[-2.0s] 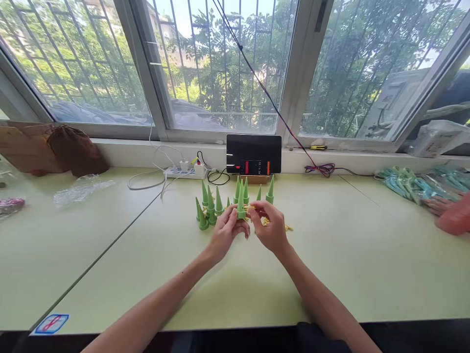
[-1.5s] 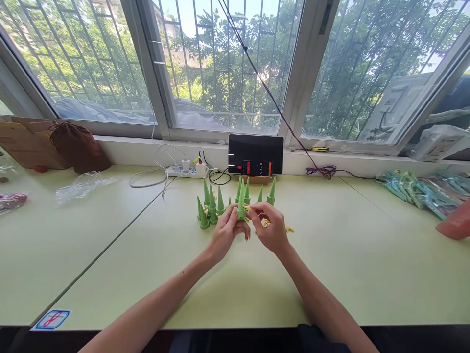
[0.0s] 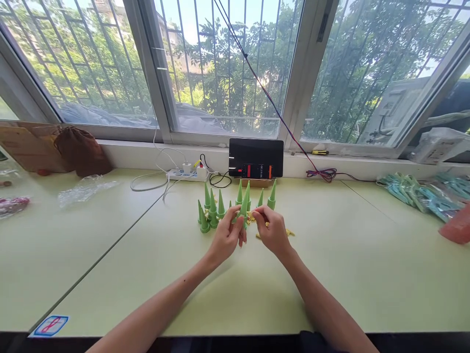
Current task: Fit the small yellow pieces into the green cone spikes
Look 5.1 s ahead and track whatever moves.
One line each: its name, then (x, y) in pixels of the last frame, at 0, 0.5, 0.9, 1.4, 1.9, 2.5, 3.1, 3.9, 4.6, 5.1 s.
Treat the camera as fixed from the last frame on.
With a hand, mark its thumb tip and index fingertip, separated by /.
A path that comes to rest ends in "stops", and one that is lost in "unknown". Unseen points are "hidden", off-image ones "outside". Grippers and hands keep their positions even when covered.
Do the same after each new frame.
right hand: (255, 212)/(254, 219) (257, 210)/(259, 226) (253, 212)/(253, 222) (256, 210)/(260, 228) (251, 214)/(250, 209) (254, 212)/(253, 223) (251, 215)/(248, 211) (258, 210)/(263, 225) (253, 213)/(251, 210) (255, 213)/(250, 216)

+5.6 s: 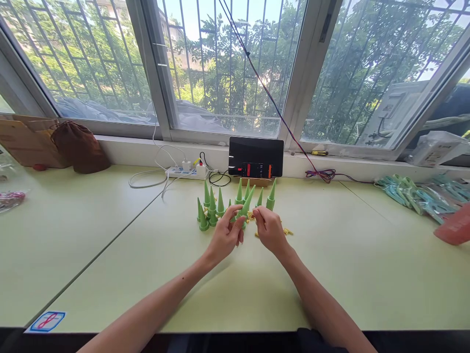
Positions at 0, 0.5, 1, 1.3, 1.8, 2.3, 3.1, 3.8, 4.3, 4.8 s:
green cone spike: (246, 207) (241, 205) (241, 206) (242, 208) (247, 210) (249, 212) (244, 214) (243, 215) (243, 216) (246, 224)
left hand: (245, 216)/(245, 211) (241, 212)/(241, 210) (241, 211)/(241, 212) (242, 211)/(244, 214) (249, 220)/(245, 214) (249, 221)/(249, 214) (241, 210)/(239, 219) (242, 209)/(240, 214) (243, 211)/(241, 213) (243, 216)/(241, 209)
right hand: (255, 210)/(256, 222) (249, 215)/(248, 209) (251, 214)/(246, 209) (251, 214)/(248, 211) (256, 211)/(255, 219) (257, 209)/(260, 223) (253, 213)/(251, 216) (254, 212)/(252, 214) (253, 213)/(254, 219) (253, 212)/(256, 219)

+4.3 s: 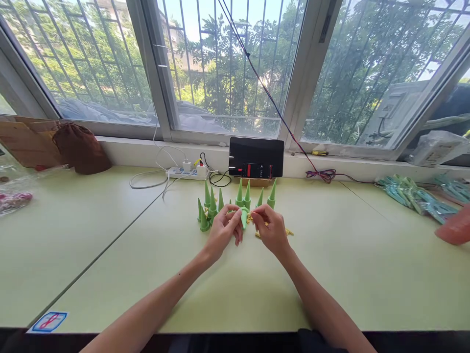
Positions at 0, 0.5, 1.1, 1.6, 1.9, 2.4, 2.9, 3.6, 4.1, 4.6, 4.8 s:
left hand: (244, 211)/(241, 213) (244, 216)/(242, 209) (242, 214)/(238, 208) (239, 207)/(249, 239) (239, 210)/(253, 235) (244, 214)/(244, 227) (249, 220)/(253, 215) (246, 215)/(245, 203) (246, 212)/(255, 232) (248, 215)/(251, 228) (251, 220)/(248, 226)

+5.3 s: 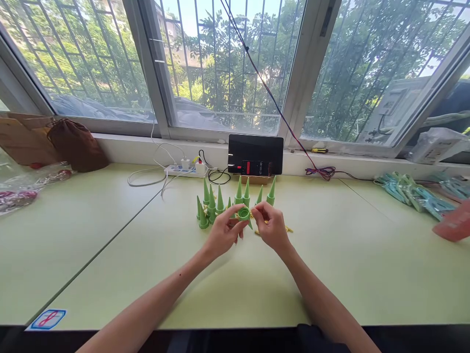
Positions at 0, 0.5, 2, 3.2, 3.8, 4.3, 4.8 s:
left hand: (250, 220)/(247, 210) (250, 218)/(246, 204) (250, 224)/(249, 219) (247, 212)/(246, 227) (252, 223)/(246, 222) (248, 220)/(247, 211) (245, 208)/(254, 228)

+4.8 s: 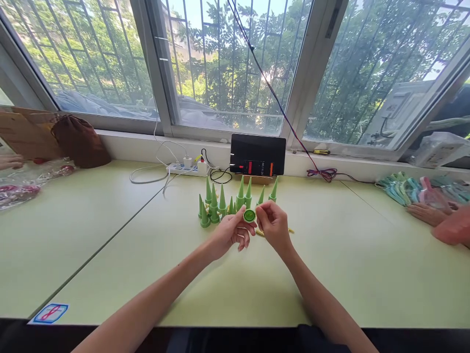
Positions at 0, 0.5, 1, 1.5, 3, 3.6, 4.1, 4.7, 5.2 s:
green cone spike: (250, 216) (249, 214) (250, 214) (246, 208) (243, 208) (243, 209) (243, 209) (245, 208) (249, 223)
small yellow peg: (256, 212) (255, 211) (255, 213) (250, 211) (246, 218) (244, 219) (244, 219) (251, 211) hidden
left hand: (247, 207)/(256, 228) (253, 217)/(246, 227) (250, 223)/(250, 226) (248, 214)/(251, 215) (248, 212)/(250, 224) (246, 210)/(248, 226) (245, 209)/(247, 225) (253, 220)/(252, 215) (254, 232)/(254, 213)
right hand: (257, 209)/(259, 215) (256, 208)/(259, 216) (255, 208)/(259, 218) (252, 210)/(254, 215) (247, 220)/(248, 228) (246, 220)/(247, 229) (245, 221)/(246, 229) (252, 212)/(251, 216) (267, 209)/(264, 212)

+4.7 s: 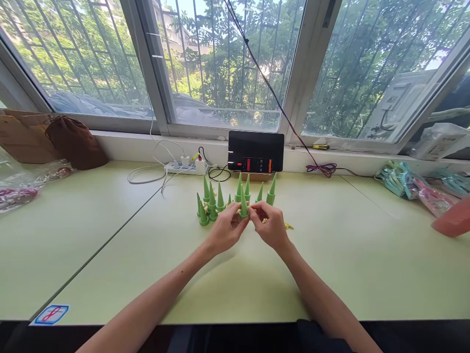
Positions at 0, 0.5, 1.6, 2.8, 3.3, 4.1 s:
green cone spike: (243, 206) (248, 221) (250, 229) (249, 228) (252, 227) (254, 221)
left hand: (251, 217)/(251, 213) (254, 229)/(253, 211) (251, 226)/(247, 236) (254, 231)/(255, 228) (254, 233)/(257, 223) (257, 226)/(253, 220)
right hand: (250, 210)/(249, 213) (266, 206)/(263, 210) (269, 214)/(265, 217) (265, 220)/(262, 227) (262, 218)/(260, 224) (259, 207)/(257, 212)

